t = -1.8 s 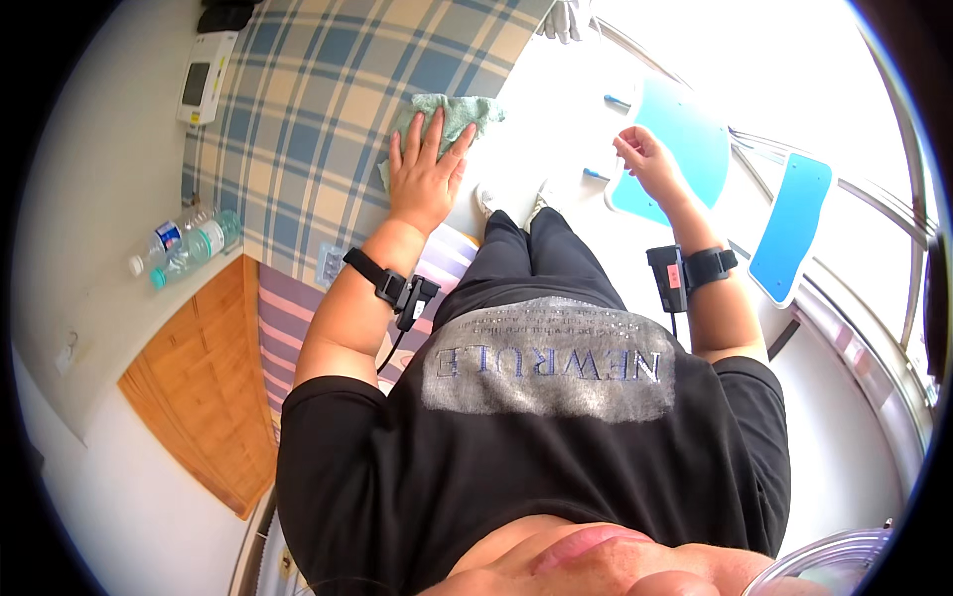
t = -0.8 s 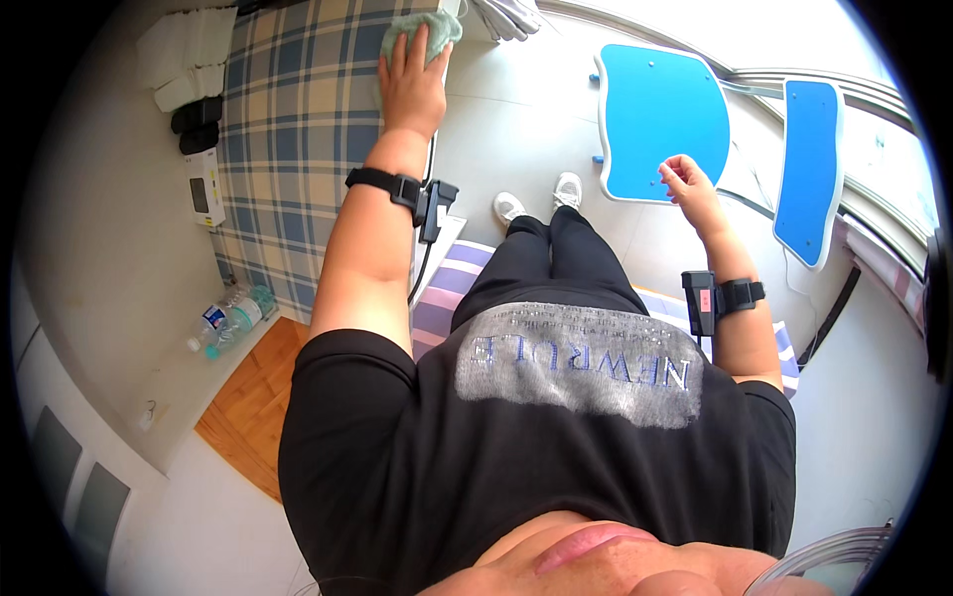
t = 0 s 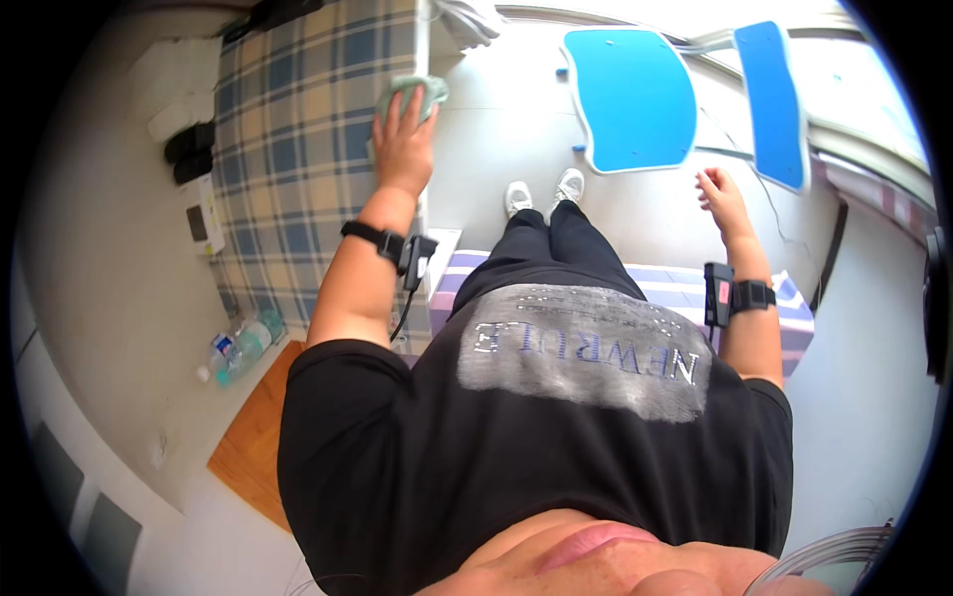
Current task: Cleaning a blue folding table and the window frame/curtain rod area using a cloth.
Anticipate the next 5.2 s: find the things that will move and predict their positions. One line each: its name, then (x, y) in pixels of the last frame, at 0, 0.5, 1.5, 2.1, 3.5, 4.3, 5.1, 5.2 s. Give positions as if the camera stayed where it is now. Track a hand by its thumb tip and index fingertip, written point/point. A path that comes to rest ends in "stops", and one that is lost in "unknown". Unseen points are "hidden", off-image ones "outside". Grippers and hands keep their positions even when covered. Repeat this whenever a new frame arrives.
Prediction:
green cleaning cloth: (411, 98) (398, 135) (775, 90) (771, 106) (738, 204) (700, 258) (643, 242) (640, 232)
blue and white chair: (633, 100) (633, 100) (626, 92) (616, 98) (578, 115) (578, 105) (579, 124) (579, 127)
left hand: (419, 127)/(435, 104) (399, 165)/(410, 144) (766, 109)/(776, 99) (767, 119)/(774, 104) (718, 211)/(740, 213) (676, 257)/(692, 264) (627, 238)/(632, 244) (626, 224)/(636, 229)
right hand: (696, 166)/(695, 170) (759, 165)/(765, 167) (755, 184)/(751, 179) (729, 216)/(712, 219) (744, 135)/(768, 128) (730, 140)/(736, 142) (733, 155)/(747, 150) (737, 159)/(749, 154)

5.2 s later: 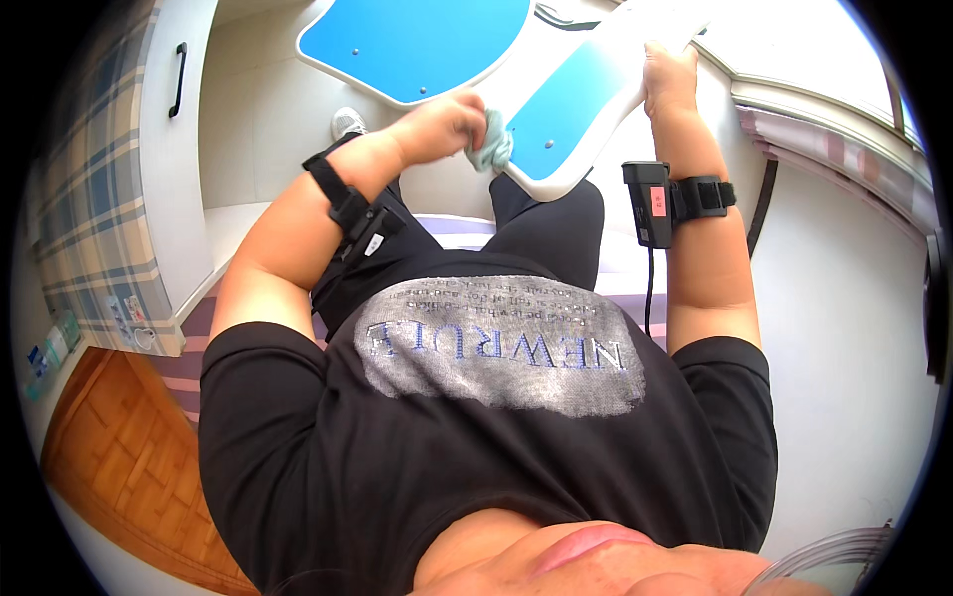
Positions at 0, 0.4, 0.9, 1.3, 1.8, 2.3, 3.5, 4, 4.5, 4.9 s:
green cleaning cloth: (491, 142) (559, 124) (626, 80) (566, 65) (641, 38) (679, 21) (629, 1) (596, 26) (565, 47) (499, 107)
blue and white chair: (420, 33) (418, 41) (422, 31) (431, 23) (431, 24) outside outside (451, 0) (430, 24) (414, 37)
left hand: (469, 132)/(483, 135) (528, 142)/(560, 116) (615, 94)/(621, 64) (563, 59)/(571, 46) (631, 56)/(637, 30) (659, 24)/(668, 14) (622, 8)/(627, 4) (593, 30)/(598, 31) (567, 61)/(571, 55) (507, 105)/(520, 92)
right hand: (647, 32)/(666, 36) (665, 28)/(669, 36) (677, 34)/(666, 36) (692, 35)/(668, 30) (708, 20)/(676, 22) (698, 20)/(664, 18) (697, 18)/(665, 21) (689, 19)/(667, 24) (689, 12)/(674, 21) (684, 10)/(672, 20)

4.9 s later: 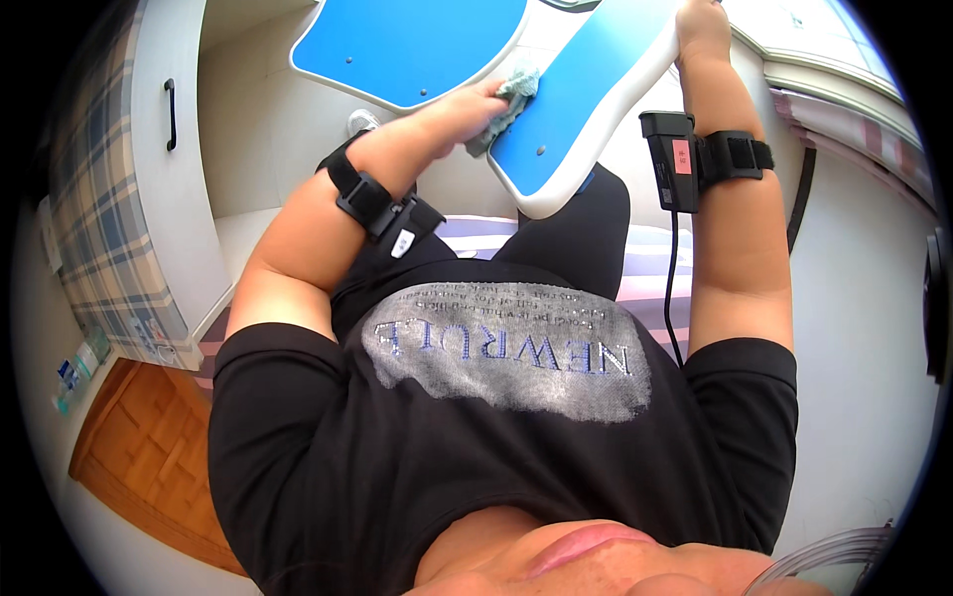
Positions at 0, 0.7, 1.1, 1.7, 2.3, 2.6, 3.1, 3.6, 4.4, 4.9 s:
green cleaning cloth: (508, 104) (487, 153) (507, 188) (500, 127) (506, 128) (494, 121) (490, 126) outside (587, 21) (558, 17)
blue and white chair: (414, 36) (432, 12) (430, 19) (412, 48) (408, 50) (412, 48) (413, 33) (413, 8) (436, 7) (434, 9)
left hand: (515, 102)/(531, 87) (487, 135)/(506, 147) (497, 144)/(523, 156) (501, 125)/(510, 112) (495, 128)/(501, 118) (469, 115)/(482, 109) (475, 121)/(488, 115) (574, 6)/outside (578, 28)/(582, 18) (562, 25)/(567, 17)
right hand: outside outside (630, 4)/(636, 1) (689, 6)/(704, 14) (692, 7)/(710, 20) (691, 8)/(709, 20) (680, 3)/(699, 16) (689, 20)/(706, 22) (711, 58)/(723, 52) (713, 62)/(724, 59)

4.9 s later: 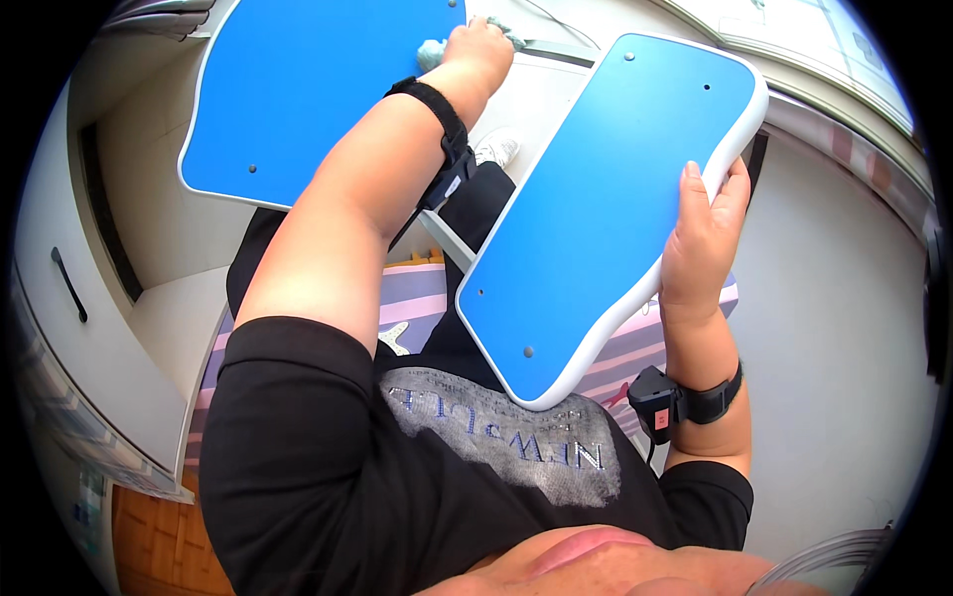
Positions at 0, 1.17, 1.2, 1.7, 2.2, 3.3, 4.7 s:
green cleaning cloth: (484, 37) (613, 76) (619, 79) (657, 79) (623, 10) (536, 139) (433, 250)
blue and white chair: (320, 86) (335, 50) (333, 44) (460, 111) (518, 117) (429, 104) (416, 118)
left hand: (489, 48)/(496, 35) (636, 42)/(642, 23) (640, 46)/(645, 27) (641, 116)/(626, 42) (630, 135)/(611, 54) (623, 60)/(608, 11) (616, 78)/(563, 44)
right hand: (696, 161)/(705, 139) (617, 13)/(637, 18) (626, 13)/(636, 18) (717, 63)/(703, 42) outside (554, 127)/(558, 89) (437, 235)/(428, 204)

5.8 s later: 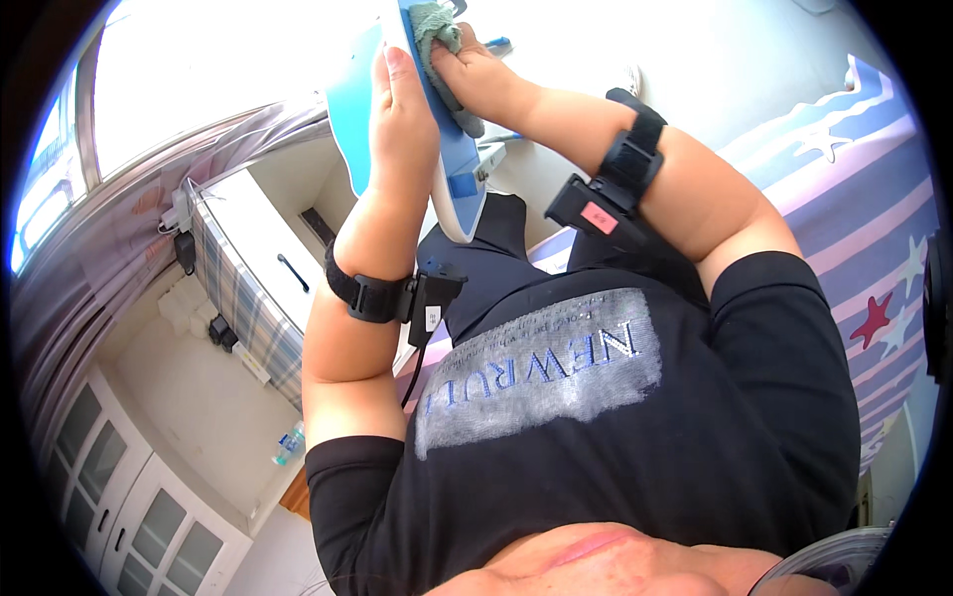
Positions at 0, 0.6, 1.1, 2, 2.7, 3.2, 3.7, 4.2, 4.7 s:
green cleaning cloth: (435, 33) outside outside outside outside (361, 22) (403, 41) (424, 49) (344, 105)
blue and white chair: (357, 116) (360, 102) (361, 84) (381, 49) (358, 68) (329, 103) (295, 112) (292, 119) (303, 153)
left hand: (392, 44)/(423, 35) (405, 56)/(414, 43) (413, 63)/(417, 43) (419, 70)/(420, 50) (429, 102)/(391, 62) (249, 156)/(246, 138) (227, 175)/(229, 152) (223, 175)/(225, 151) (213, 168)/(219, 138)
right hand: (422, 54)/(428, 29) outside outside outside (461, 5)/(460, 5) (364, 18)/(355, 14) (396, 19)/(388, 9) (426, 22)/(425, 25) (323, 75)/(319, 66)

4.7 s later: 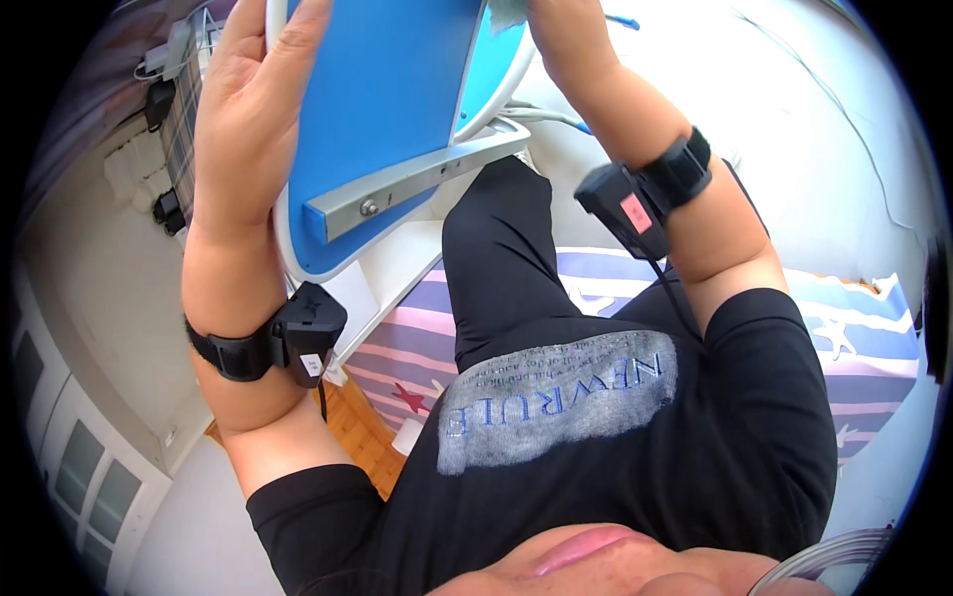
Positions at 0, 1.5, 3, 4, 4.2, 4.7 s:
green cleaning cloth: (506, 13) (524, 135) (777, 120) (458, 43) (486, 73) (532, 91)
blue and white chair: (487, 63) (464, 90) (456, 91) (470, 86) (463, 57) (526, 68)
left hand: outside outside (676, 44)/outside (426, 30)/(436, 5) (469, 66)/(476, 50) (522, 83)/(523, 70)
right hand: outside (524, 108)/(517, 103) (815, 82)/(780, 33) unknown

